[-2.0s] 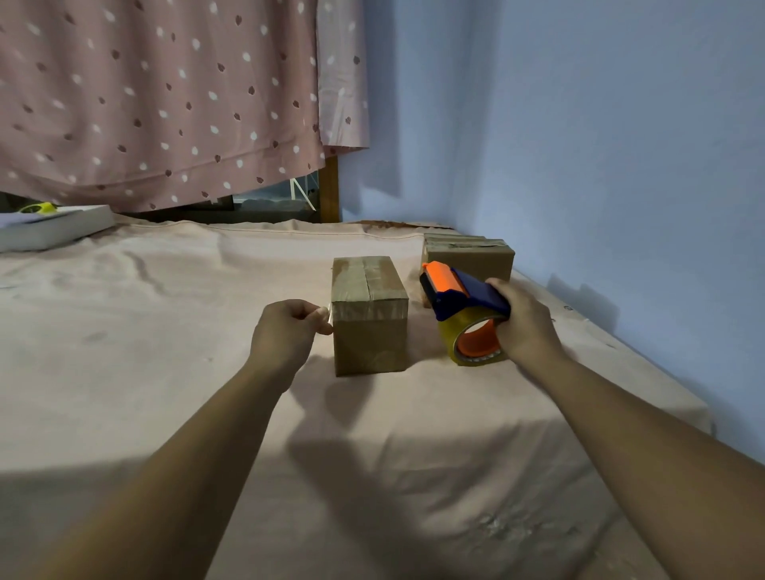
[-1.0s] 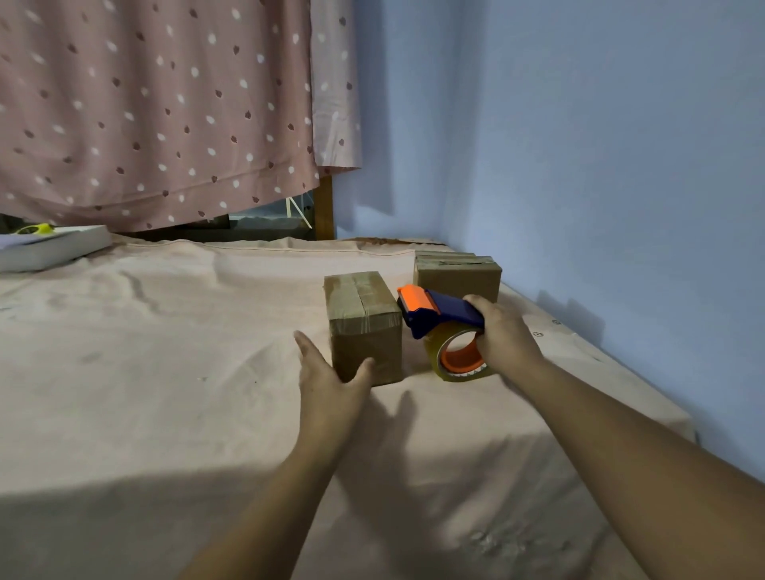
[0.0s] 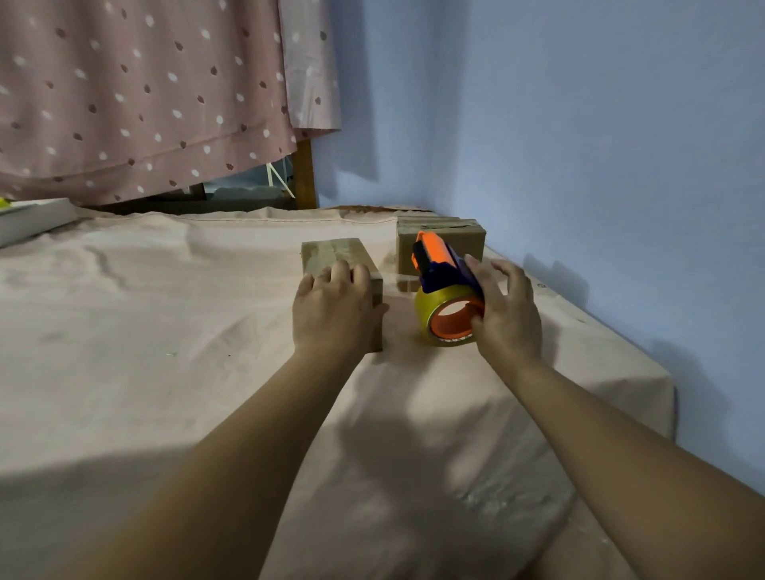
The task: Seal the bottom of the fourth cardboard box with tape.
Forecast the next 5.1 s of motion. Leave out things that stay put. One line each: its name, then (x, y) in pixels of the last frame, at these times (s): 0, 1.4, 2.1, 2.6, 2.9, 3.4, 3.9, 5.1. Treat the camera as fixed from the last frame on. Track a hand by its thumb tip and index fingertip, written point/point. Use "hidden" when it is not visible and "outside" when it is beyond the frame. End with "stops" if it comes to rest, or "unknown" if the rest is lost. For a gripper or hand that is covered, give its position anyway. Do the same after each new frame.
brown cardboard box: (342, 293) (312, 299) (308, 300) (308, 298) (306, 294) (307, 298) stops
orange and blue tape dispenser: (448, 291) (439, 303) (415, 286) (411, 279) (418, 319) (450, 288) (449, 226) (420, 234)
left hand: (385, 293)/(355, 266) (343, 304)/(320, 262) (345, 315)/(359, 254) (349, 316)/(357, 255) (354, 339)/(356, 281) (352, 334)/(348, 283) (387, 277)/(396, 265) (324, 220)/(324, 233)
right hand: (479, 313)/(475, 257) (459, 304)/(429, 252) (404, 265)/(379, 241) (401, 260)/(378, 243) (411, 292)/(409, 285) (434, 277)/(431, 272) (458, 185)/(406, 188) (460, 241)/(434, 162)

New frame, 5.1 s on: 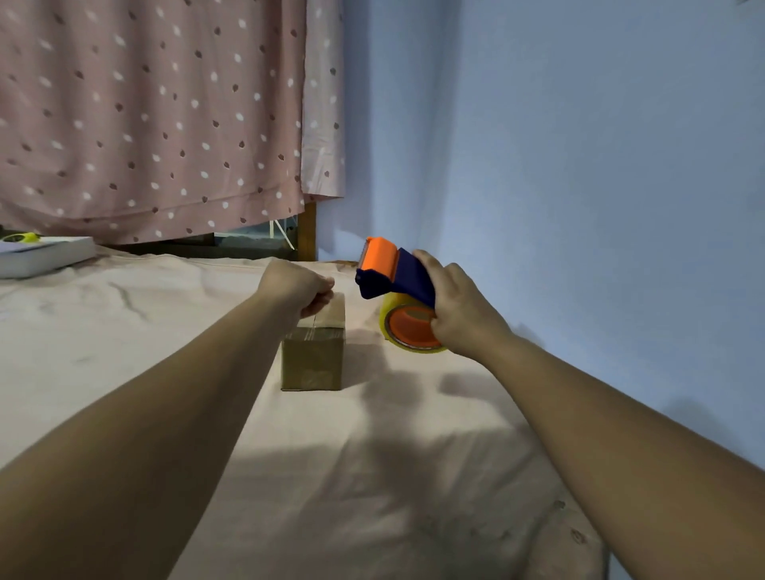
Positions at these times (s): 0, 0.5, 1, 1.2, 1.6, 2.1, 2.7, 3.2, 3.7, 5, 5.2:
orange and blue tape dispenser: (404, 295) (398, 312) (400, 321) (404, 317) (411, 323) (404, 325) (404, 342) (413, 339) (420, 338) (417, 360) (414, 359)
left hand: (334, 280)/(333, 290) (312, 280)/(305, 293) (305, 276)/(295, 291) (301, 293)/(292, 309) (315, 283)/(311, 278) (369, 291)/(362, 280) (393, 335)/(385, 329) (420, 359)/(404, 318) (421, 369)/(419, 321) (275, 343)/(296, 354) (276, 340)/(293, 340)
right hand: (432, 303)/(416, 246) (421, 327)/(410, 276) (420, 329)/(415, 283) (426, 339)/(416, 286) (427, 334)/(428, 288) (389, 340)/(422, 288) (389, 334)/(386, 321) (412, 338)/(399, 315) (428, 320)/(425, 345) (402, 356)/(413, 331) (400, 343)/(414, 318)

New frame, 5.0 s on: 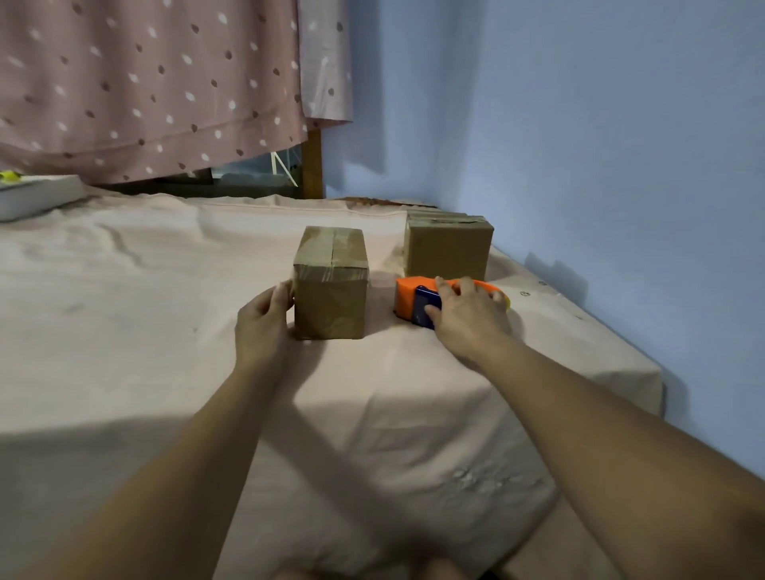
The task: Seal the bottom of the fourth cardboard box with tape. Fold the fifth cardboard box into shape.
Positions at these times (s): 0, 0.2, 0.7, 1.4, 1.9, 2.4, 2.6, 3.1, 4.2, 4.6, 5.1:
left hand: (281, 286)/(306, 299) (282, 283)/(303, 283) (289, 279)/(297, 264) (292, 281)/(298, 272) (294, 281)/(300, 281) (306, 272)/(303, 282) (305, 270)/(304, 279) (286, 269)/(291, 258) (281, 277)/(295, 267) (277, 279)/(295, 272) (283, 278)/(300, 272)
right hand: (428, 299)/(440, 271) (427, 285)/(443, 255) (374, 268)/(372, 258) (355, 308)/(365, 280) (356, 310)/(366, 282) (355, 311)/(365, 282) (355, 311)/(365, 283) (358, 315)/(389, 255) (384, 287)/(378, 279) (360, 272)/(348, 255) (360, 281)/(354, 256)

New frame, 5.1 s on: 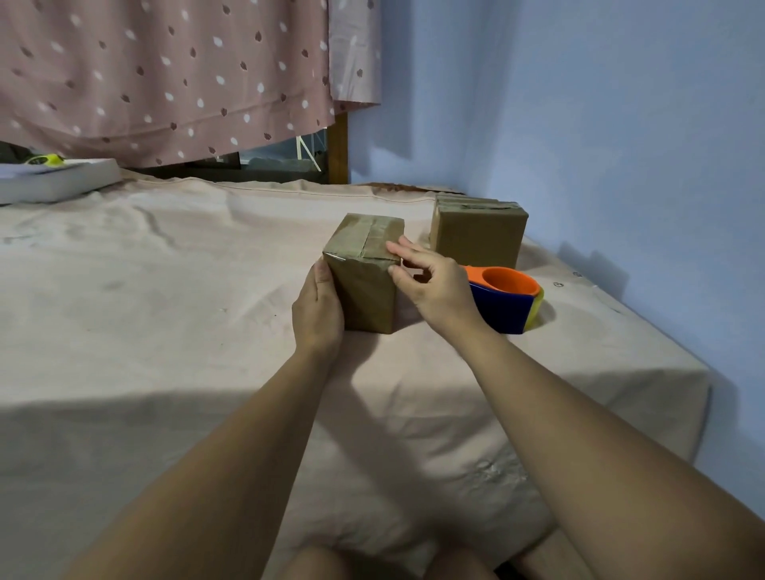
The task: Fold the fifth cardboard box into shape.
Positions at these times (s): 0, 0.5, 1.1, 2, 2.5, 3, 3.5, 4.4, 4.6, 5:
left hand: (313, 261)/(330, 256) (313, 261)/(329, 254) (314, 261)/(333, 255) (330, 211)/(345, 202) (366, 262)/(374, 243) (365, 266)/(373, 245) (343, 266)/(374, 239) (359, 264)/(370, 240) (365, 264)/(372, 239) (328, 287)/(337, 266)
right hand: (391, 266)/(385, 241) (382, 264)/(382, 245) (376, 279)/(381, 246) (388, 239)/(393, 238) (383, 266)/(386, 245) (378, 267)/(384, 246) (378, 273)/(388, 246) (386, 257)/(386, 250) stops

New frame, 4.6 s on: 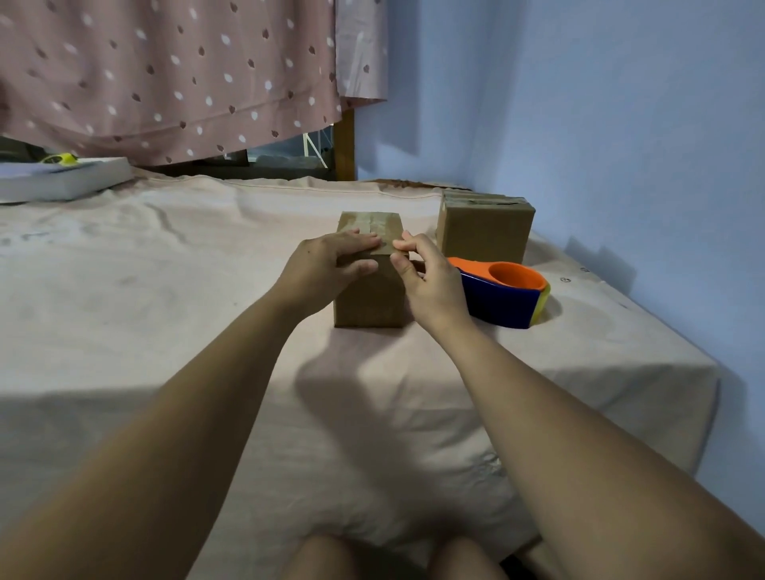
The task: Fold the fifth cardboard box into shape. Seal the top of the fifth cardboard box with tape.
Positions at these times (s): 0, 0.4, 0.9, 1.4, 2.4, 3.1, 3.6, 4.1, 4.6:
brown cardboard box: (369, 269) (369, 268) (347, 280) (355, 283) (377, 227) (405, 259) (383, 284) (383, 284) (381, 270)
left hand: (372, 260)/(378, 235) (336, 282)/(344, 261) (279, 269)/(265, 251) (310, 277)/(317, 257) (325, 255)/(345, 232) (405, 263)/(410, 227) (378, 290)/(375, 255) (371, 281)/(367, 248) (367, 266)/(364, 237)
right hand: (392, 251)/(397, 238) (391, 251)/(393, 249) (382, 270)/(366, 248) (425, 254)/(393, 229) (400, 247)/(418, 218) (436, 221)/(422, 214) (410, 259)/(405, 241) (479, 273)/(499, 246) (456, 294)/(484, 258)

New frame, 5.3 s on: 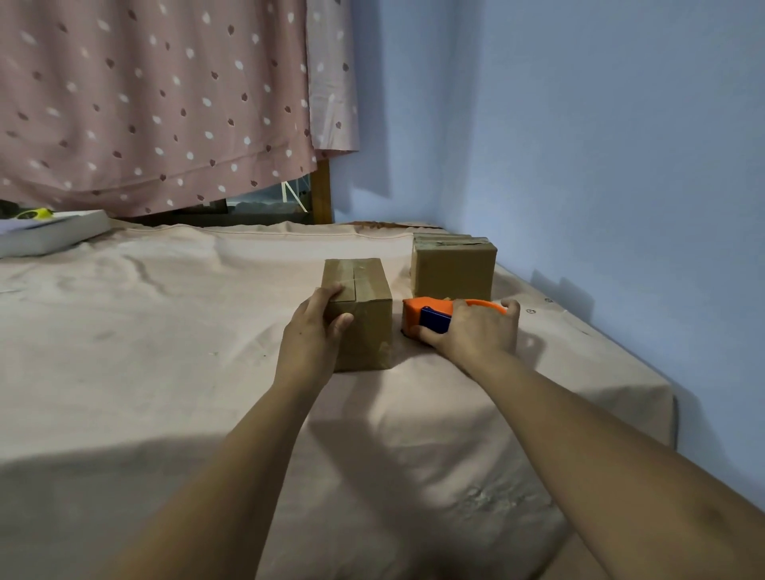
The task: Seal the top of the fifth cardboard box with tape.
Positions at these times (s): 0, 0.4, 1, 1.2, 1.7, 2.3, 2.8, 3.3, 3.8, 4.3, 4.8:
brown cardboard box: (356, 313) (358, 313) (374, 312) stops
orange and blue tape dispenser: (454, 323) (457, 323) (473, 251) (467, 248) (488, 265) (500, 307) (470, 282) (447, 279) (442, 296) (437, 310) (442, 309)
left hand: (345, 309)/(340, 283) (347, 307)/(341, 280) (417, 251)/(409, 216) (454, 257)/(441, 224) (418, 216)/(385, 151) (340, 270)/(335, 264) (318, 282)/(322, 280) (315, 292)/(322, 293) (322, 305)/(327, 305) (333, 311)/(331, 316) (351, 333)/(334, 286)
right hand: (415, 322)/(459, 314) (428, 317)/(455, 300) (468, 230)/(472, 234) (451, 225)/(447, 236) (458, 226)/(449, 230) (445, 318)/(458, 236) (492, 288)/(455, 234) (454, 292)/(444, 236) (470, 303)/(445, 257) (459, 317)/(440, 273) (457, 318)/(442, 275)

